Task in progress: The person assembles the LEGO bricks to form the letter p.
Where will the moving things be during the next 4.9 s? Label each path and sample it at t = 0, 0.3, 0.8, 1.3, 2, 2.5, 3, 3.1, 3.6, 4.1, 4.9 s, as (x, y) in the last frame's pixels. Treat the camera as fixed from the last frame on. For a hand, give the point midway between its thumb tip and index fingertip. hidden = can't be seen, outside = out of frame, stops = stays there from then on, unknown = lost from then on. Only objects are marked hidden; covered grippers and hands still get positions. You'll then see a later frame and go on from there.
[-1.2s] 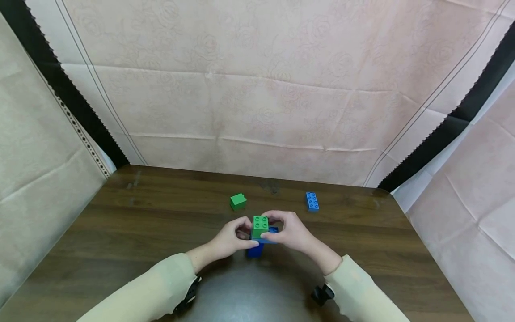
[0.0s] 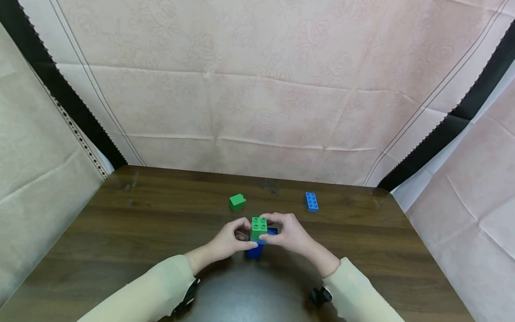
green square LEGO brick: (237, 201) (237, 201) (237, 201) (237, 201) (237, 201) (237, 201) (237, 201) (237, 201) (237, 201) (237, 201) (248, 200)
right hand: (256, 229) (255, 229) (256, 230) (256, 230) (257, 230) (271, 198) (255, 195) (252, 196) (242, 200) (239, 202) (249, 199)

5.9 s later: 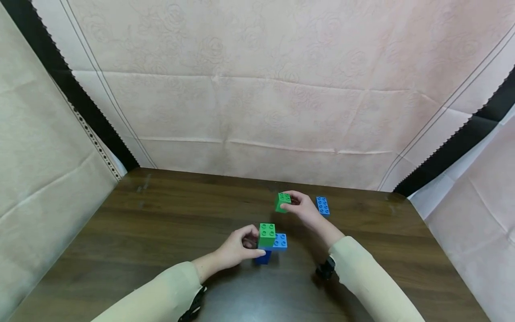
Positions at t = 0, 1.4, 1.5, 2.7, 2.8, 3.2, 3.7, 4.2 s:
green square LEGO brick: (283, 202) (297, 223) (295, 226) (290, 233) stops
right hand: (279, 199) (292, 222) (290, 225) (283, 234) stops

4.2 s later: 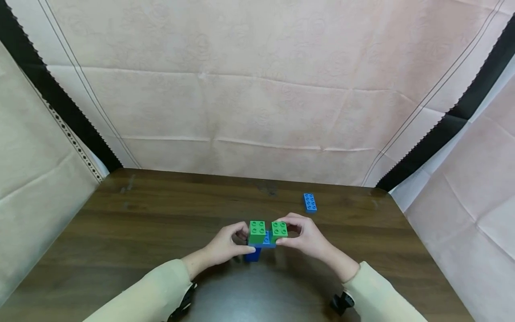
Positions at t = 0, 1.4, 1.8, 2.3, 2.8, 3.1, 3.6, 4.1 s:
right hand: (273, 232) (305, 202) (313, 200) (308, 204) (310, 207) (313, 204) (317, 199) (311, 199)

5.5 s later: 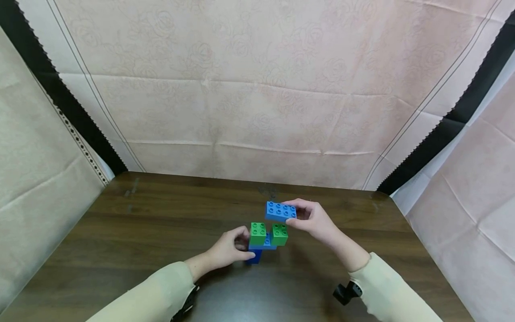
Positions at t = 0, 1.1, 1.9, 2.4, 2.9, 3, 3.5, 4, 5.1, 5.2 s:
light blue rectangular LEGO brick: (281, 212) (267, 225) stops
right hand: (282, 214) (268, 225) (267, 227) (267, 227) (267, 226) (267, 226) (264, 227) stops

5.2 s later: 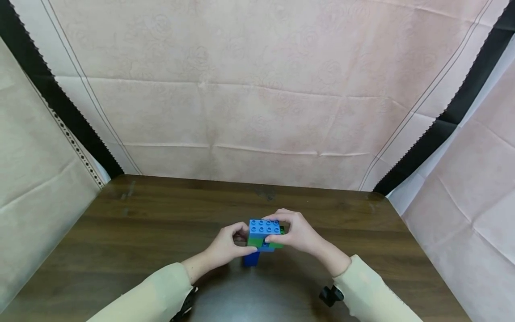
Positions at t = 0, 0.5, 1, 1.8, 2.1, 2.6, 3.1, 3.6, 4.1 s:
green square LEGO brick: (277, 245) (277, 245) (279, 240) (281, 229) (284, 222) (289, 216) (287, 218) (285, 218) (283, 221)
light blue rectangular LEGO brick: (265, 228) (264, 229) (265, 228) (270, 212) (274, 203) (277, 197) (276, 202) (274, 205) (271, 210)
blue and green LEGO stack: (255, 250) (255, 249) (256, 249) (260, 238) (263, 230) (268, 226) (268, 229) (268, 230) (267, 233)
left hand: (254, 242) (251, 248) (247, 256) (253, 250) (253, 245) (258, 245) (261, 250) stops
right hand: (261, 230) (263, 228) (269, 228) (276, 213) (280, 205) (284, 199) (282, 204) (281, 207) (280, 213)

